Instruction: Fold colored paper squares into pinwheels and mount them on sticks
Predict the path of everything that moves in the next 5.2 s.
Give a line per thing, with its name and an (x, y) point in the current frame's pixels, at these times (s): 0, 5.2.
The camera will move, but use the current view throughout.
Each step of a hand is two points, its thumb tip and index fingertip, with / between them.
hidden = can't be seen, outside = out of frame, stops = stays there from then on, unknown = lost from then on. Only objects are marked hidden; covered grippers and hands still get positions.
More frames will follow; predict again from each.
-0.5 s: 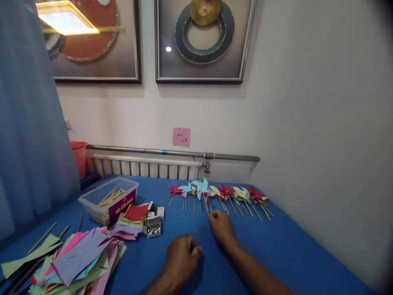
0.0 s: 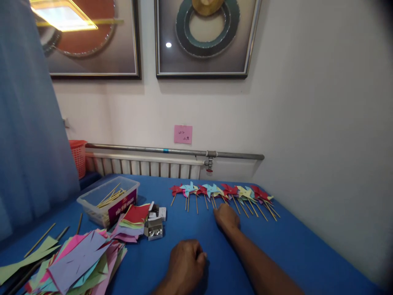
left hand: (202, 253)/(203, 258) (83, 268)/(83, 256)

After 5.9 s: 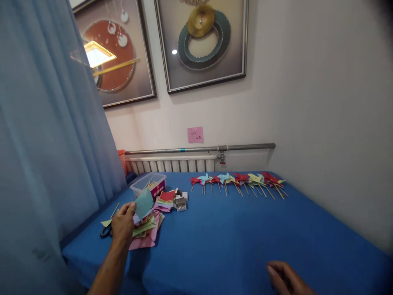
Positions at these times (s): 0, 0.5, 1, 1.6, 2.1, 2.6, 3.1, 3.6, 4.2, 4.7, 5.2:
light blue paper square: (144, 204) (197, 196) (215, 204) (209, 208) (209, 208) (210, 209) stops
left hand: (136, 202)/(136, 204) (190, 192)/(193, 197) (207, 205)/(208, 203) (206, 202)/(202, 206) (206, 201)/(202, 206) (208, 203)/(204, 206) (208, 203)/(205, 206) (202, 201)/(201, 204) (205, 207)/(209, 207) (200, 204)/(203, 206) (204, 205)/(207, 209)

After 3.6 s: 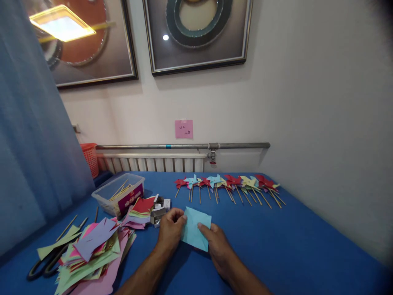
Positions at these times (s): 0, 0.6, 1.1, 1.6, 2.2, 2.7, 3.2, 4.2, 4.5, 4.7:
left hand: (186, 215)/(185, 218) (190, 224)/(195, 224) (184, 219)/(187, 222) (188, 221)/(192, 226) (190, 222)/(191, 228) (189, 223)/(194, 224) (196, 224)/(187, 228) (193, 231)/(194, 229) stops

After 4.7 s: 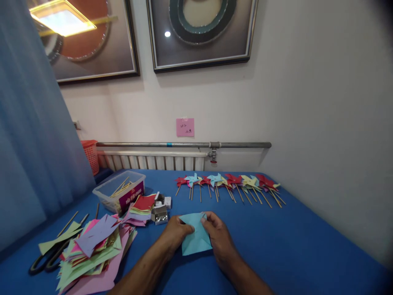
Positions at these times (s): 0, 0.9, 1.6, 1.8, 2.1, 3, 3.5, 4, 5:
light blue paper square: (196, 232) (186, 220) (192, 220) (192, 221) (192, 221) (193, 222) (193, 222) (197, 228) (192, 228)
left hand: (195, 230)/(195, 228) (187, 217)/(187, 216) (194, 224)/(192, 220) (195, 223)/(193, 220) (197, 224)/(194, 222) (197, 224)/(195, 226) (198, 224)/(194, 226) (199, 229)/(197, 230) (195, 227)/(194, 226)
right hand: (199, 216)/(200, 218) (195, 238)/(187, 233) (195, 225)/(197, 231) (195, 226)/(198, 233) (195, 228)/(199, 234) (196, 224)/(198, 232) (197, 222)/(199, 227) (200, 215)/(202, 216) (201, 224)/(195, 225)

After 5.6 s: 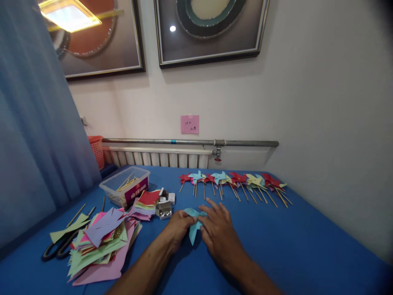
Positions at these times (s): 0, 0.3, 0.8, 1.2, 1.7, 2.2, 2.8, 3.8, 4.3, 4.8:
right hand: (205, 225)/(195, 220) (205, 225)/(194, 220) (203, 223)/(196, 213) (205, 214)/(206, 214) (211, 225)/(205, 226) (206, 220)/(210, 226) (202, 222)/(204, 226) (200, 220)/(203, 201) (200, 222)/(203, 215) (200, 222)/(203, 217)

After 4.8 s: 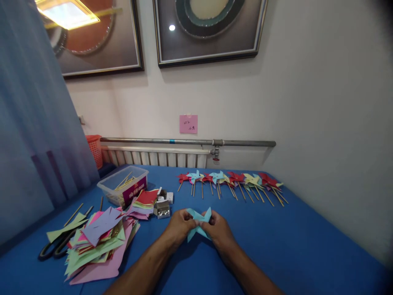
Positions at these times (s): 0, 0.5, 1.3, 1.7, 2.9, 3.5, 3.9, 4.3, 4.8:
left hand: (202, 222)/(198, 221) (202, 222)/(197, 220) (201, 221)/(198, 217) (169, 203)/(169, 207) (163, 208)/(164, 210) (176, 210)/(177, 212) (194, 218)/(192, 219) (195, 219)/(196, 221) (198, 218)/(202, 225)

